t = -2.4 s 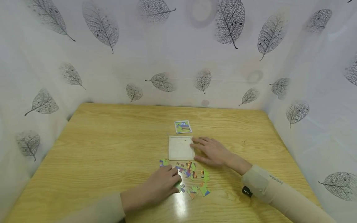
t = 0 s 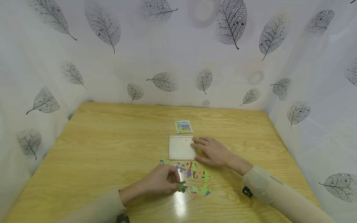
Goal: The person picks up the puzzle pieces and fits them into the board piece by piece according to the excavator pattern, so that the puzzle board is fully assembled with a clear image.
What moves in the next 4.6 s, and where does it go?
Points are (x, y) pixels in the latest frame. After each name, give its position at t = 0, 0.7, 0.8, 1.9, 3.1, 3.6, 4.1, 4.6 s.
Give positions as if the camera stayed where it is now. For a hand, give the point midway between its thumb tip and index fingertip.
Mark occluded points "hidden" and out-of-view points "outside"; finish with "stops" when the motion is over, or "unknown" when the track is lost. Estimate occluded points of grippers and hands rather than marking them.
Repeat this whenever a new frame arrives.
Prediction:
green corner puzzle piece: (182, 186) (171, 150) (171, 146) (173, 141) stops
left hand: (178, 187) (168, 149) (168, 146) (170, 141) (173, 140) stops

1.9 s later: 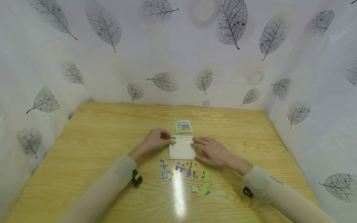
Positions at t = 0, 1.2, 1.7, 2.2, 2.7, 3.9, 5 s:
left hand: (170, 141) (173, 140) (173, 140) (173, 141) (174, 141) (165, 165) (166, 180)

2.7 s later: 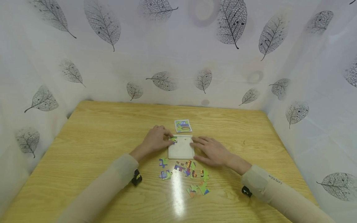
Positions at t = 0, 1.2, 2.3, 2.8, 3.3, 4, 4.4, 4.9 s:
blue cab-window puzzle piece: (165, 175) (165, 175) (167, 177) (169, 179) (168, 182) (168, 184) stops
left hand: (173, 141) (164, 164) (166, 179) (166, 179) (166, 179) (167, 183) (166, 184) (164, 185)

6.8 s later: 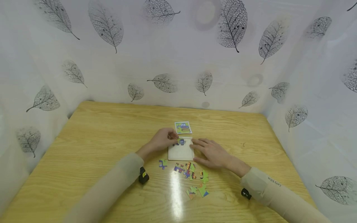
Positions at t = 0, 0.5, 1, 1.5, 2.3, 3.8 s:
left hand: (178, 141) (178, 142) (178, 142) (177, 142) (176, 145) (162, 166)

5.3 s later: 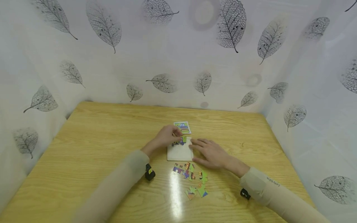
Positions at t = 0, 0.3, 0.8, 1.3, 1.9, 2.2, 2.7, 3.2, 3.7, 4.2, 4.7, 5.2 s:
green and orange edge puzzle piece: (191, 193) (191, 193) (191, 193) (191, 193) (191, 193) (191, 193) (191, 193) (192, 191) (189, 192) (186, 193) (186, 193) (185, 189)
left hand: (181, 139) (183, 139) (185, 140) (185, 142) (185, 142) (183, 142) (185, 168) (191, 194) (187, 194) (182, 193) (181, 193) (181, 188)

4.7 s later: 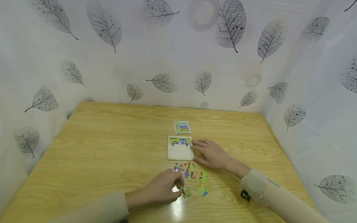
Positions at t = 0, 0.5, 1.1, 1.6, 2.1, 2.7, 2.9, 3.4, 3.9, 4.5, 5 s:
green and orange edge puzzle piece: (186, 193) (185, 188) (175, 155) (173, 147) stops
left hand: (182, 192) (181, 187) (171, 155) (169, 146) (170, 146) (171, 148) (171, 148) (171, 148) (171, 148) (172, 151) (176, 161)

